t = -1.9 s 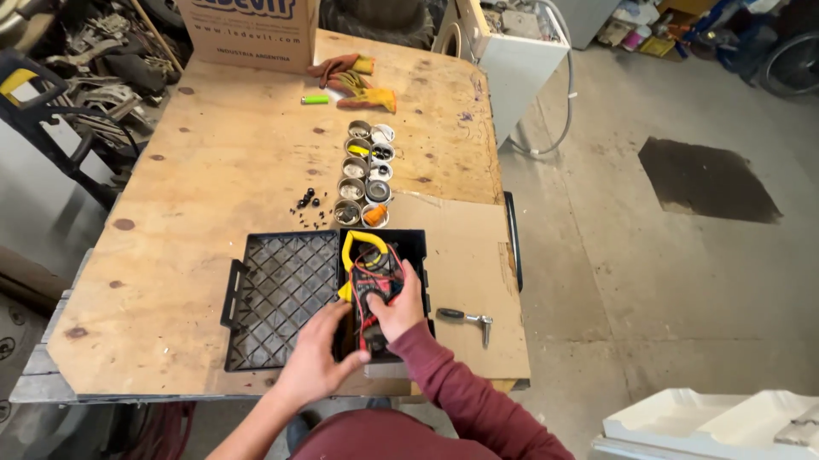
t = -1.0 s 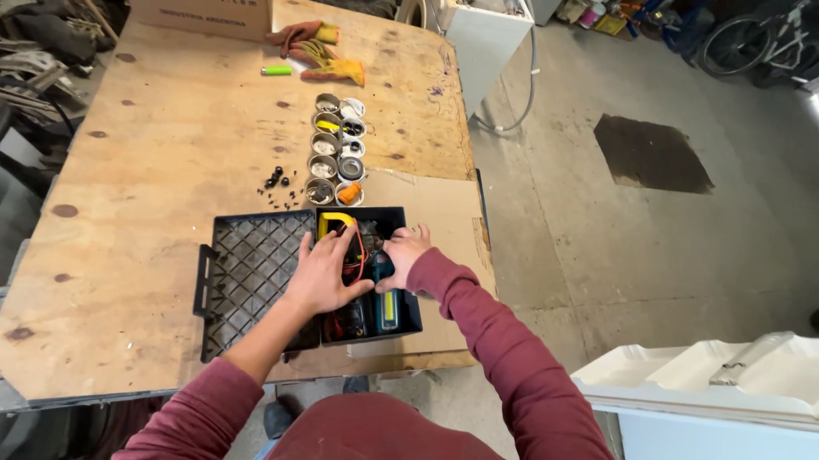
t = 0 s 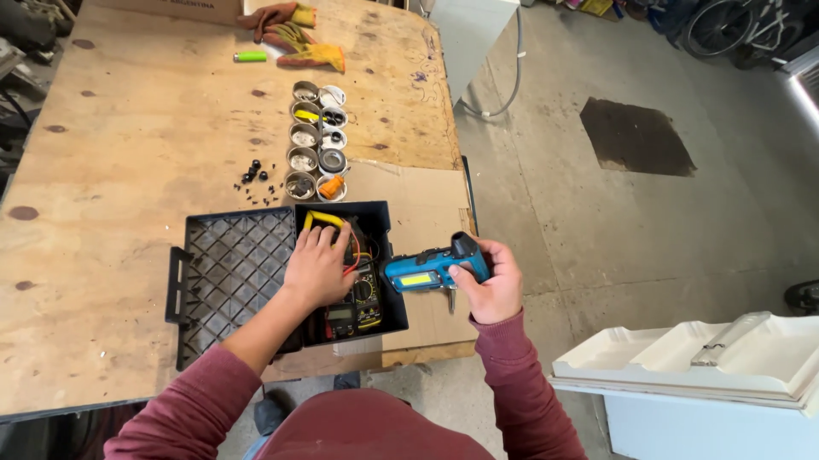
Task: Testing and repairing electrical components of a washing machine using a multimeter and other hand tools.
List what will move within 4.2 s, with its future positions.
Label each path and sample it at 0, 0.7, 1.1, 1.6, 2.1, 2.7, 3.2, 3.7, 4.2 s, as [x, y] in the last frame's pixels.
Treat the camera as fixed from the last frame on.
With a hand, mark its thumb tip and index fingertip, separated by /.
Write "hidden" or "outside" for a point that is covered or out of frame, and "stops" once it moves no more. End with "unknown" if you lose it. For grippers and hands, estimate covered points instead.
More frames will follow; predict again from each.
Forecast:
blue cordless power tool: [433, 270] [426, 258] [417, 255] [421, 243] [392, 244] [372, 280] [369, 276] [369, 290] [369, 290]
left hand: [357, 278]/[345, 224] [358, 273]/[351, 267] [352, 278]/[358, 263] [368, 308]/[339, 247] [362, 297]/[328, 249] [357, 304]/[335, 244] [362, 300]/[341, 239] [191, 328]/[137, 312] [211, 337]/[176, 296]
right hand: [454, 269]/[472, 245] [440, 275]/[453, 246] [431, 279]/[445, 251] [418, 280]/[439, 250] [388, 286]/[406, 249] [360, 337]/[375, 302] [374, 316]/[378, 301] [425, 315]/[426, 296] [351, 235]/[346, 201]

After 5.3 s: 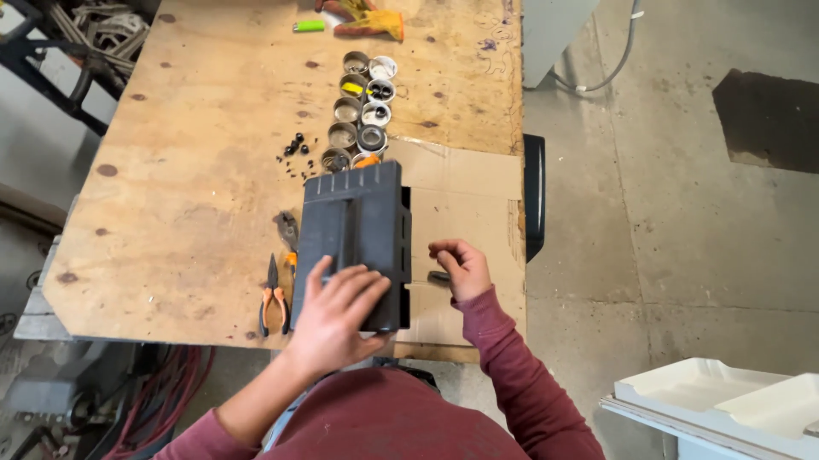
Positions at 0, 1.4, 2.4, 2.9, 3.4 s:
small ratchet wrench with black handle: [440, 277] [439, 275] [464, 288] [430, 323] [340, 291]
orange-handled needle-nose pliers: [273, 296] [238, 277] [285, 231] [237, 223] [338, 298]
orange and black combination pliers: [289, 249] [289, 249] [286, 243] [251, 248] [363, 279]
left hand: [383, 334]/[382, 279] [269, 279]/[256, 265] [303, 249]/[287, 216] [274, 250]/[258, 217] [356, 349]/[334, 270]
right hand: [438, 255]/[431, 248] [448, 279]/[454, 263] [482, 287]/[474, 292] [467, 299]/[453, 335] [373, 306]/[351, 267]

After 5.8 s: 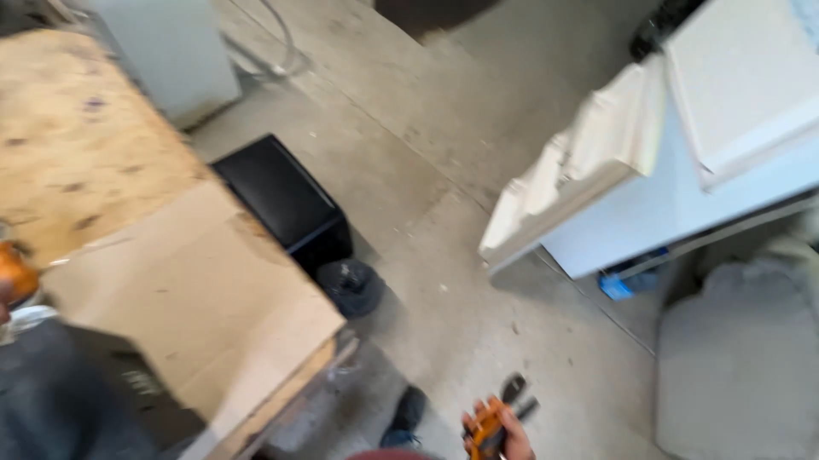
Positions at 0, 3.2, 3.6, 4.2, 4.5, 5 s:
small ratchet wrench with black handle: [522, 413] hidden hidden hidden hidden outside
orange-handled needle-nose pliers: [486, 428] outside outside outside outside outside
orange and black combination pliers: [496, 415] outside outside outside outside outside
right hand: [507, 413]/[492, 400] outside outside outside outside outside

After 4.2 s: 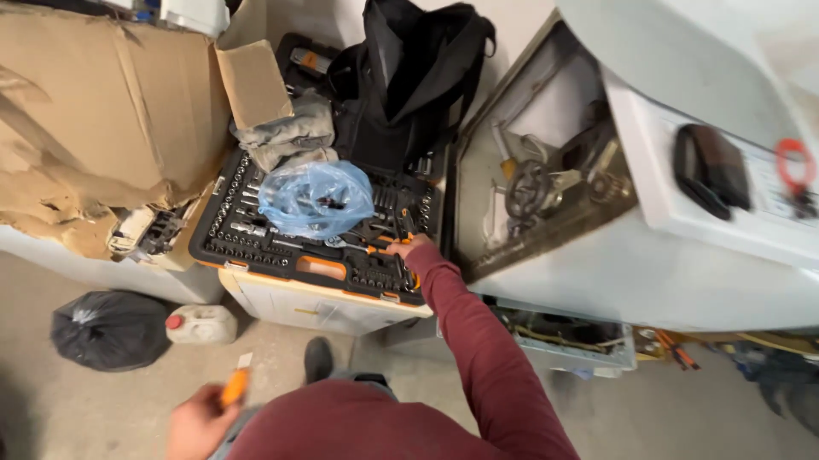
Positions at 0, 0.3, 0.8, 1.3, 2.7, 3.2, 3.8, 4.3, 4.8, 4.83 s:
orange-handled needle-nose pliers: [403, 249] [393, 244] [390, 254] [386, 235] hidden hidden hidden hidden hidden hidden
orange and black combination pliers: [411, 243] [401, 238] [408, 251] [400, 230] stops
stubby orange screwdriver: [234, 386] [316, 296] [370, 257] [370, 252] [364, 256] stops
small metal thermostat switch: hidden hidden hidden hidden [328, 199] [324, 198] [339, 204] [325, 222] [313, 217] [313, 218]
left hand: [238, 403]/[226, 394] [311, 312]/[296, 304] [371, 275]/[351, 271] [358, 266]/[341, 267] [310, 230]/[288, 203] [304, 234]/[296, 228] [331, 207]/[321, 195] [310, 220]/[299, 210] [303, 222]/[289, 209] [303, 222]/[288, 209]
right hand: [390, 251]/[403, 250] [385, 239]/[401, 244] [402, 236]/[414, 241] [386, 219]/[389, 211] [333, 200]/[335, 197] [326, 202]/[326, 193] [349, 223]/[350, 207] [337, 242]/[329, 213] [332, 229]/[311, 213] [332, 229]/[311, 214]

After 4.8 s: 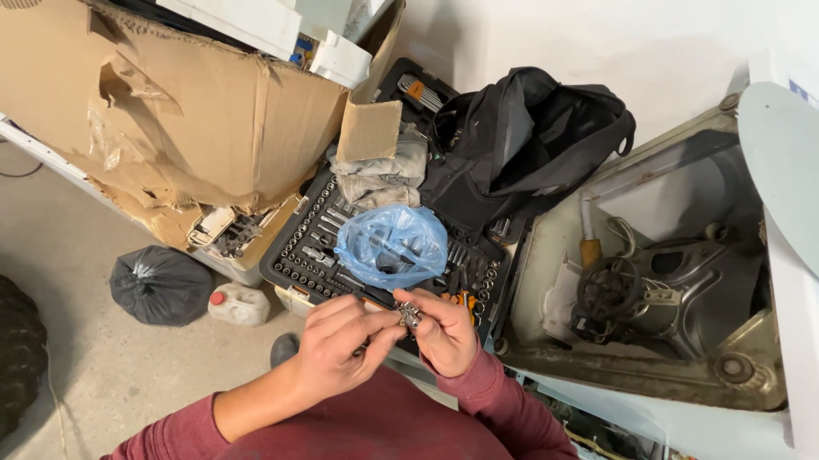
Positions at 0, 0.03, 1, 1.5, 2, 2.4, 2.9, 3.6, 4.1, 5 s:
small metal thermostat switch: [408, 314] [408, 315] [451, 287] [437, 284] [425, 276] [431, 300] [430, 321] [438, 328] [448, 347] [444, 340]
round black control knob: hidden hidden hidden [389, 266] [397, 273] [398, 287] [403, 306] [411, 316] [416, 334] [414, 330]
long chrome socket: hidden hidden hidden hidden hidden [376, 320] [381, 346] [391, 356] hidden hidden
left hand: [401, 326]/[394, 316] [401, 327]/[394, 316] [381, 276]/[378, 268] [396, 274]/[385, 267] [393, 282]/[394, 276] [379, 271]/[391, 307] [380, 294]/[417, 309] [391, 323]/[419, 309] [410, 354]/[415, 308] [412, 353]/[416, 311]
right hand: [422, 326]/[400, 294] [422, 326]/[400, 294] [444, 309]/[450, 278] [439, 292]/[443, 273] [430, 284]/[430, 272] [425, 313]/[436, 288] [430, 343]/[437, 306] [432, 354]/[446, 316] [434, 374]/[452, 327] [436, 369]/[447, 321]

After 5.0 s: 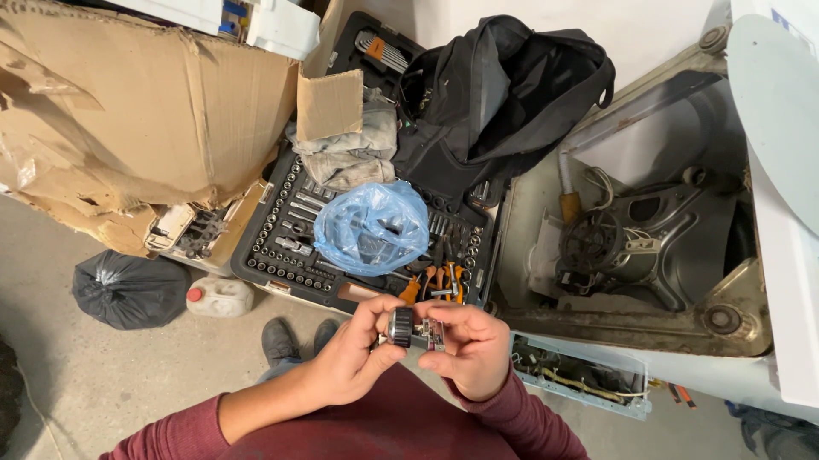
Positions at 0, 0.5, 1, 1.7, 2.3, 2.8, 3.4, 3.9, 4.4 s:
small metal thermostat switch: [433, 333] [428, 333] [425, 347] [423, 355] [421, 357] [418, 354] [419, 370] [415, 398] [418, 404]
round black control knob: [401, 326] [399, 324] [395, 340] [394, 345] [395, 345] [394, 343] [395, 363] [390, 390] [395, 395]
left hand: [401, 350]/[400, 306] [399, 348]/[400, 304] [400, 365]/[404, 311] [396, 369]/[400, 317] [398, 368]/[402, 318] [398, 367]/[399, 317] [403, 392]/[404, 332] [400, 422]/[396, 368] [400, 422]/[403, 376]
right hand: [428, 364]/[434, 313] [424, 363]/[432, 313] [422, 378]/[425, 324] [416, 386]/[422, 334] [407, 388]/[417, 338] [403, 385]/[413, 336] [412, 396]/[414, 352] [408, 422]/[408, 381] [407, 426]/[416, 392]

